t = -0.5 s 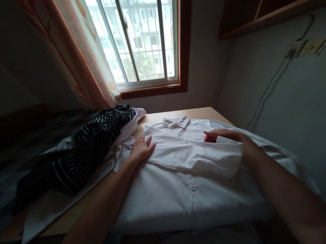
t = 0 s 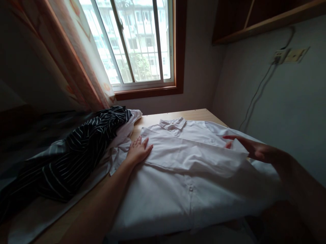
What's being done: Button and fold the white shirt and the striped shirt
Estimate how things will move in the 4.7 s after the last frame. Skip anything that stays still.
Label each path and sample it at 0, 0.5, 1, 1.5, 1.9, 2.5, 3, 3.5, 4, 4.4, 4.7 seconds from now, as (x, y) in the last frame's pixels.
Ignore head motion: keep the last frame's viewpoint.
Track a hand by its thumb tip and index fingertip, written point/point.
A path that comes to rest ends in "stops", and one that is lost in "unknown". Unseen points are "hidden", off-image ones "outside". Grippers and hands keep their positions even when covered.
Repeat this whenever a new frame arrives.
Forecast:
right hand: (255, 155)/(223, 139) (250, 148)/(252, 146) (246, 148)/(245, 143) (158, 153)/(162, 143) stops

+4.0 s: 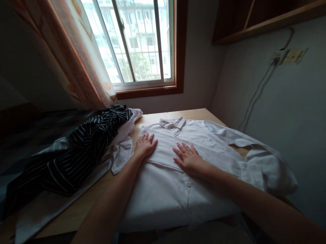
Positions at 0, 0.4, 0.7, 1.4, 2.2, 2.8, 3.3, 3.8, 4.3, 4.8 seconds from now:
left hand: (156, 140)/(153, 135) (156, 140)/(153, 135) (155, 140)/(153, 136) (156, 141)/(153, 135) (177, 161)/(176, 145) (167, 147)/(165, 140) (159, 136)/(149, 131) (156, 133)/(148, 130) (154, 131)/(144, 128) (162, 146)/(158, 142)
right hand: (174, 159)/(173, 149) (192, 165)/(189, 153) (204, 168)/(199, 155) (224, 172)/(217, 160) (217, 172)/(214, 159) (173, 155)/(173, 145) (173, 156)/(173, 147) (173, 156)/(173, 147) (173, 156)/(173, 147) (175, 154)/(173, 147)

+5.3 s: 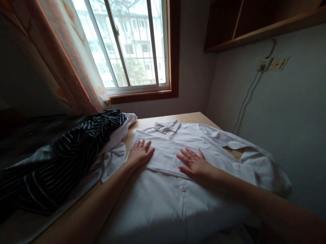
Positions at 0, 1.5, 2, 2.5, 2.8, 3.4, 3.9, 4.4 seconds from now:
right hand: (179, 169)/(177, 156) (252, 144)/(252, 146) (245, 119)/(239, 122) (187, 128)/(186, 130) (169, 156)/(167, 156) (197, 135)/(195, 131) (214, 134)/(211, 129) (211, 137)/(207, 134)

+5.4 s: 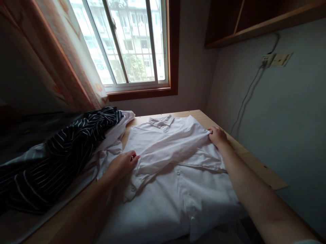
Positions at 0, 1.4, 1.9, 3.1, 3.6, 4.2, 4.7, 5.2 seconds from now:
right hand: (211, 133)/(208, 130) (210, 133)/(204, 130) (194, 132)/(192, 128) (188, 121)/(189, 120) (184, 121)/(184, 121) (174, 122)/(176, 119) (177, 125)/(178, 125) (190, 131)/(193, 127)

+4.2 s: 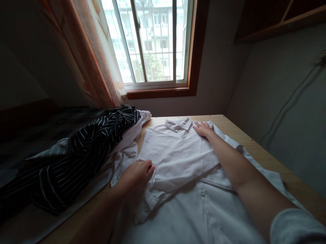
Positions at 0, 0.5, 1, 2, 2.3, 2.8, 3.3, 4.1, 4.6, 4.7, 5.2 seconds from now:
white button-up shirt: (199, 182) (200, 183) (201, 186) (206, 190) stops
left hand: (154, 166)/(150, 172) (154, 167)/(150, 171) (156, 167)/(151, 172) (158, 166)/(155, 170) (158, 165)/(153, 169) (177, 175)/(182, 166) (181, 186)/(178, 164) (179, 187)/(187, 175) stops
right hand: (193, 126)/(195, 123) (198, 130)/(198, 129) (212, 138)/(216, 133) (225, 138)/(225, 131) (188, 160)/(186, 149) (188, 171)/(180, 169) (188, 174)/(180, 167) (204, 149)/(203, 142) (216, 144)/(214, 139) (202, 153)/(196, 147) (192, 171)/(184, 167)

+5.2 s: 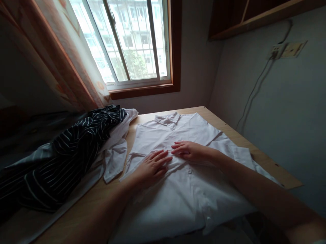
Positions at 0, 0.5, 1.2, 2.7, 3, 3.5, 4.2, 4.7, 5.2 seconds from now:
left hand: (166, 169)/(172, 159) (167, 167)/(167, 152) (169, 165)/(164, 150) (169, 165)/(166, 151) (169, 166)/(166, 151) (169, 167)/(166, 152) (169, 166)/(166, 152) (160, 156)/(156, 147) (156, 152)/(151, 145)
right hand: (177, 156)/(170, 154) (190, 153)/(183, 158) (170, 150)/(170, 140) (192, 124)/(194, 119) (193, 121)/(195, 117) (194, 118)/(196, 115) (179, 128)/(180, 122) (163, 148)/(160, 141) (171, 143)/(172, 135)

